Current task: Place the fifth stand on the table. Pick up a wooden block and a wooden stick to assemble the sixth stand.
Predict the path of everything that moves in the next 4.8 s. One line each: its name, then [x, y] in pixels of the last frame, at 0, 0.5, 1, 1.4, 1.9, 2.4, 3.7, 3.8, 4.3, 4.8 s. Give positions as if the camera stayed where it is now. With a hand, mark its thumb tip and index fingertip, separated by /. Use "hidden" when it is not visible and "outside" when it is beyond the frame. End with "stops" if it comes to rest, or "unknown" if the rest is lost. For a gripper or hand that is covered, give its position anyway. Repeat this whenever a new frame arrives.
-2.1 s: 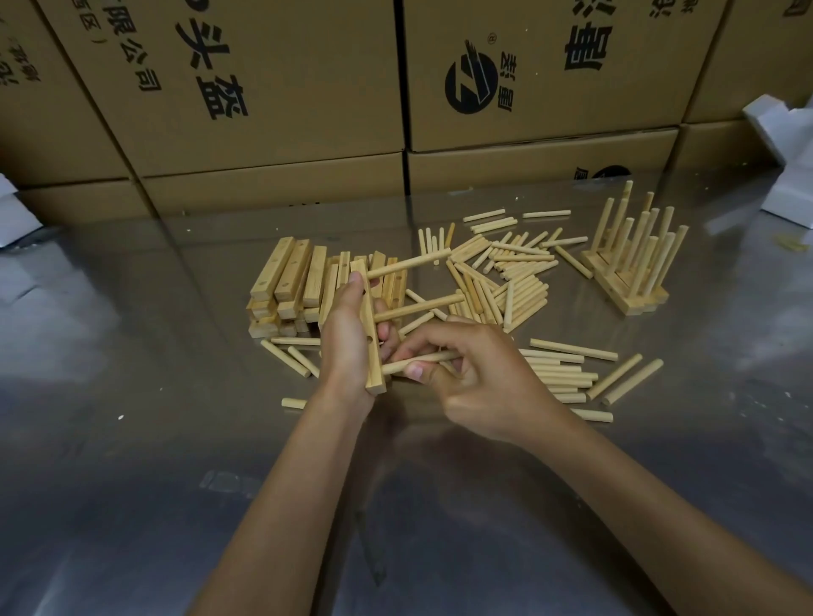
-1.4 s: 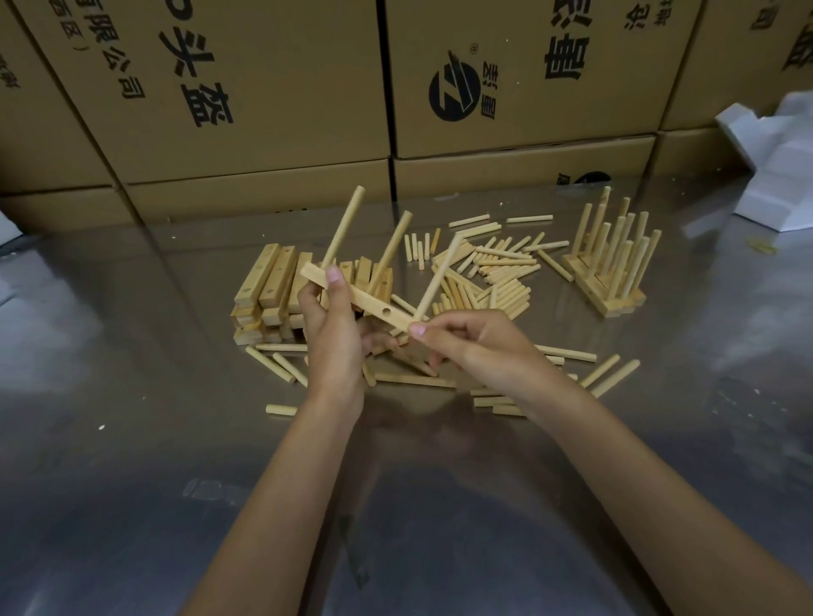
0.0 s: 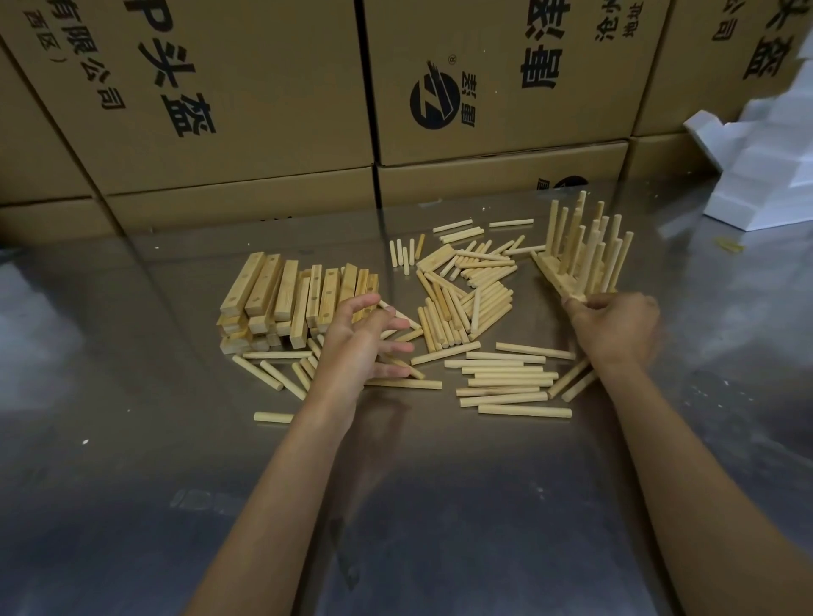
wooden stand with three pegs: [560, 271] [552, 276] [542, 282] [552, 285] stops
wooden block with holes: [362, 283] [362, 283] [362, 283] [362, 283] [361, 290] [368, 306] [389, 327] [381, 334] [367, 363] [374, 375]
wooden stick: [446, 352] [446, 352] [446, 352] [446, 352] [446, 352] [432, 355] [443, 357] [434, 357] [459, 291] [445, 310]
left hand: [389, 305]/[381, 292] [388, 307]/[382, 294] [390, 307]/[383, 296] [347, 307]/[352, 288] [366, 320]/[359, 312] [361, 315]/[349, 329] [407, 334]/[371, 260] [393, 311]/[378, 272] [389, 299]/[400, 303] [401, 304]/[426, 296]
right hand: [568, 294]/[584, 300] [554, 296]/[577, 299] [556, 308]/[571, 317] [581, 313]/[595, 321] [459, 328]/[469, 353] [455, 327]/[464, 351] [434, 359]/[430, 350] [433, 361]/[431, 350] [448, 293]/[459, 287] [430, 314]/[435, 315]

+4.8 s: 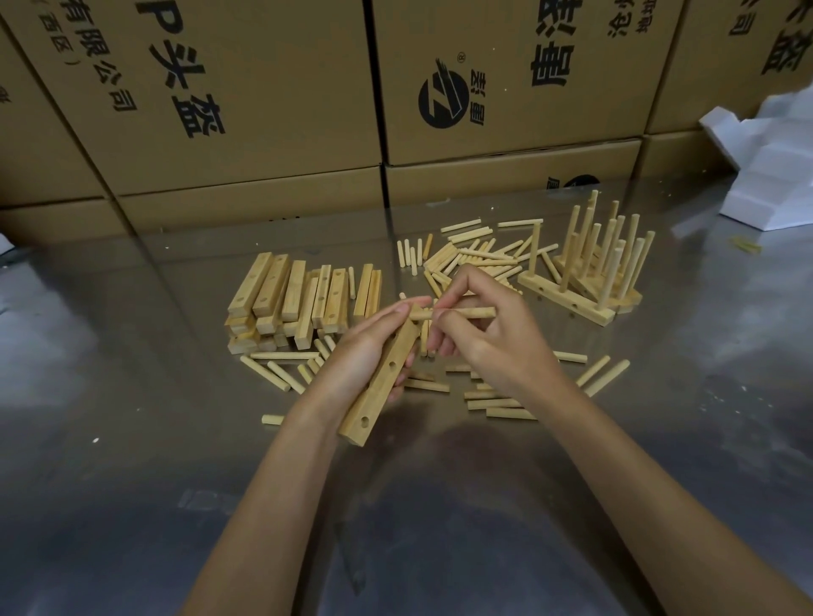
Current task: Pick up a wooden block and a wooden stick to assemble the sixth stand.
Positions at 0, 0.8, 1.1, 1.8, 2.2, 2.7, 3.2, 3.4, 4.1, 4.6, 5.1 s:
wooden block with holes: [381, 377] [375, 372] [372, 372] [348, 360] [355, 362] [358, 357] [363, 357] [363, 356] [323, 353] [312, 349] [323, 350]
wooden stick: [453, 312] [448, 321] [446, 319] [402, 298] [410, 304] [401, 288] [411, 295] [409, 291] [346, 276] [331, 277] [343, 277]
wooden stick: hidden hidden hidden [480, 368] [474, 365] [419, 323] [409, 339] [411, 340] [361, 313] [349, 309] [361, 311]
wooden stick: hidden hidden hidden [399, 372] [399, 372] [399, 372] [399, 372] [399, 372] [399, 372] [405, 373] [432, 327]
left hand: [408, 305]/[434, 298] [397, 302]/[423, 291] [398, 303]/[422, 289] [350, 293]/[368, 278] [355, 295]/[371, 277] [354, 298]/[376, 290] [358, 295]/[379, 281] [353, 292]/[371, 274] [303, 291]/[319, 282] [292, 295]/[307, 291] [304, 295]/[318, 287]
right hand: [438, 315]/[443, 317] [434, 315]/[439, 325] [432, 316]/[433, 322] [483, 355]/[474, 359] [464, 375]/[460, 368] [411, 326]/[423, 320] [404, 336]/[393, 335] [406, 338]/[392, 338] [452, 294]/[446, 292] [411, 382]/[418, 373] [434, 296]/[423, 302]

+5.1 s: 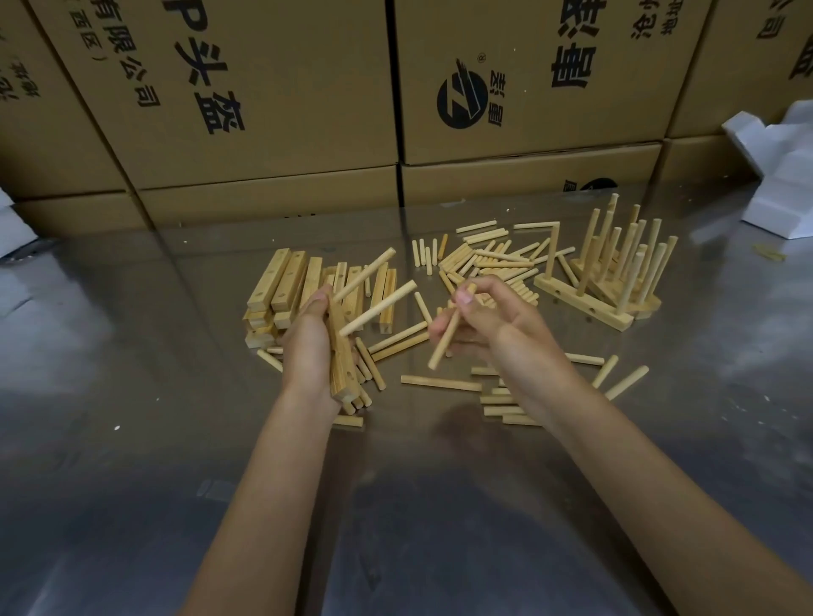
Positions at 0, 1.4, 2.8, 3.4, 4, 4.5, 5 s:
wooden block with holes: [340, 347] [365, 351] [364, 337] [390, 311] [560, 304] [596, 301] [596, 291]
wooden stick: [363, 274] [396, 284] [390, 268] [371, 241] [531, 248] [576, 246] [577, 240]
wooden stick: [379, 309] [409, 328] [408, 314] [412, 268] [573, 261] [604, 267] [607, 257]
wooden stick: [452, 326] [412, 378] [417, 368] [460, 288] [625, 276] [634, 291] [643, 273]
left hand: [322, 291]/[336, 284] [345, 288]/[347, 269] [336, 276]/[348, 256] [348, 276]/[337, 272] [433, 297]/[398, 273] [421, 300]/[401, 280] [389, 302]/[380, 284]
right hand: [454, 296]/[442, 302] [399, 390]/[398, 385] [395, 371]/[397, 377] [440, 323]/[438, 328] [596, 320]/[608, 324] [616, 328]/[623, 329] [622, 312]/[626, 311]

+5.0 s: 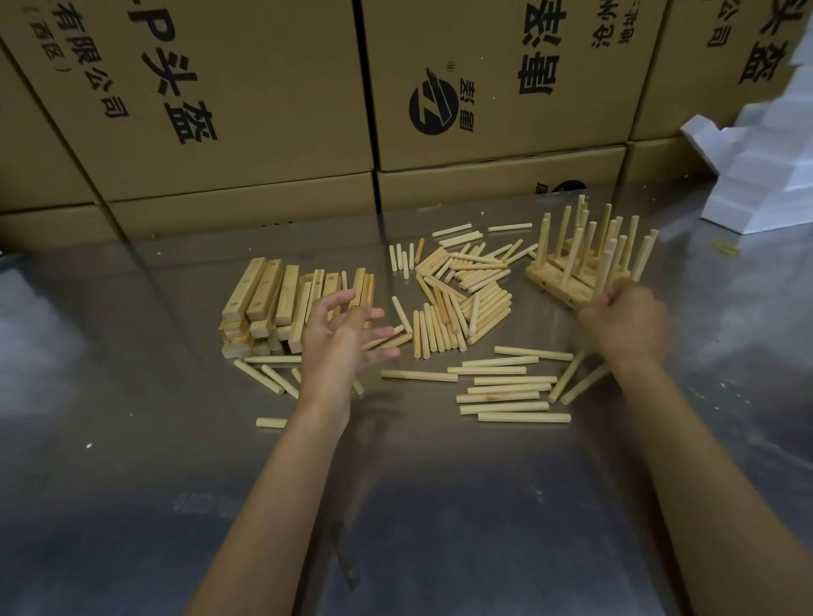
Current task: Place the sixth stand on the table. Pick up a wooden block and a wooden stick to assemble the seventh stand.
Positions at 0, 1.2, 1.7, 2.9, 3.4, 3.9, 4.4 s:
wooden block with holes: [368, 291] [365, 304] [451, 285] [355, 361] [370, 367] [377, 366] [342, 357]
wooden stick: [419, 376] [419, 376] [419, 376] [414, 310] [423, 313] [439, 317] [368, 287]
left hand: [363, 307]/[354, 290] [370, 328]/[370, 323] [414, 329]/[416, 318] [364, 296]/[386, 294] [383, 299]/[403, 295] [392, 296]/[418, 287] [331, 304]/[362, 317]
right hand: [589, 309]/[593, 307] [453, 328]/[452, 340] [474, 276]/[461, 282] [428, 319]/[409, 305] [437, 316]/[416, 306] [430, 316]/[419, 318] [479, 372]/[472, 366]

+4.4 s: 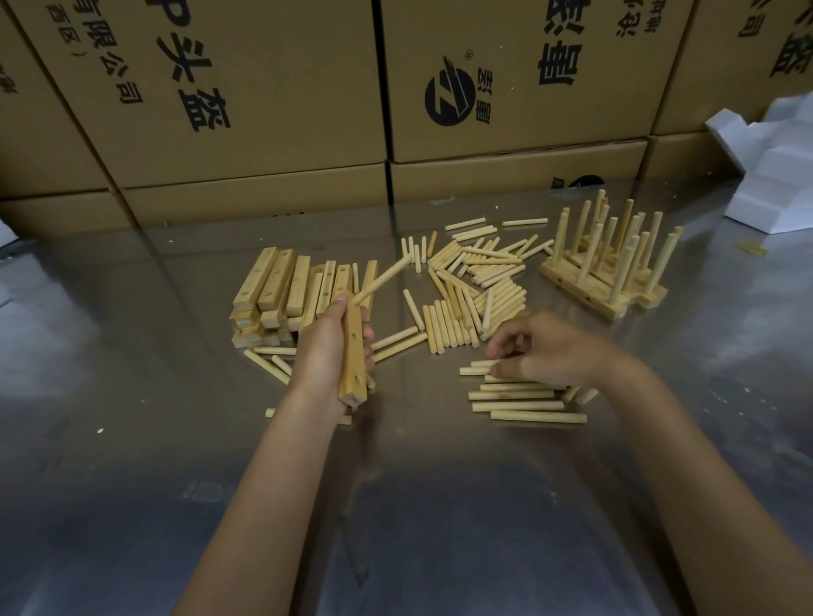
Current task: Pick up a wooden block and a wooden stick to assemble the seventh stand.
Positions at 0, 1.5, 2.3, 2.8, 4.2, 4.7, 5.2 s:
wooden block with holes: [353, 349] [388, 356] [378, 345] [355, 343] [365, 336] [380, 332] [376, 344]
wooden stick: [381, 279] [444, 298] [427, 288] [389, 280] [404, 278] [417, 274] [399, 277]
wooden stick: [495, 363] [433, 346] [419, 331] [394, 314] [411, 319] [424, 321] [402, 321]
wooden stick: [489, 371] hidden hidden [472, 344] [404, 373] [420, 376] [433, 395]
left hand: [343, 296]/[374, 310] [391, 290]/[418, 316] [378, 297]/[390, 308] [350, 302]/[376, 313] [354, 289]/[374, 293] [365, 288]/[379, 284] [357, 303]/[381, 306]
right hand: [492, 368]/[485, 362] [414, 347]/[403, 352] [439, 287]/[442, 341] [477, 351]/[477, 350] [385, 385]/[386, 378] [398, 376]/[402, 390] [410, 306]/[404, 329]

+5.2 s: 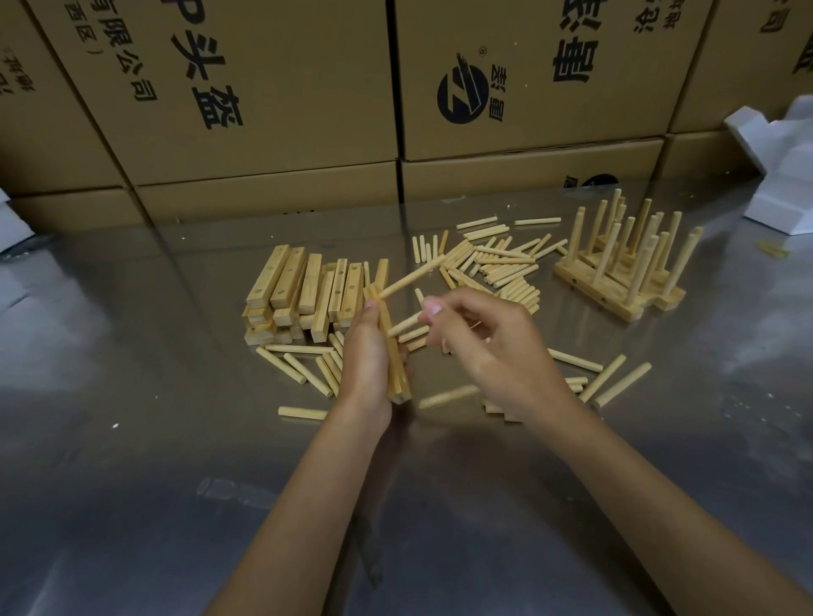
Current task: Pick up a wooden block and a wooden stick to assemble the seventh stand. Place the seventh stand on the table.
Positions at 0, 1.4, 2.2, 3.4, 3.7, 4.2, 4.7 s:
wooden block with holes: [389, 343] [392, 341] [397, 312] [584, 292] stops
wooden stick: [413, 276] [404, 266] [358, 249] [558, 245] stops
wooden stick: [417, 320] [417, 302] [400, 265] [584, 263] stops
wooden stick: [448, 396] [435, 348] [448, 290] [618, 276] stops
wooden block with holes: [381, 276] [381, 276] [381, 276] [381, 276] [384, 282] [391, 300] [481, 303]
left hand: [370, 301]/[394, 305] [370, 300]/[406, 301] [358, 300]/[376, 289] [376, 312]/[392, 293] [399, 326]/[389, 306] [372, 320]/[374, 301] [458, 315]/[477, 316]
right hand: [426, 305]/[420, 328] [415, 363]/[417, 349] [424, 337]/[436, 342] [598, 307]/[597, 321] [542, 311]/[546, 329] [529, 311]/[534, 332] [476, 296]/[473, 307]

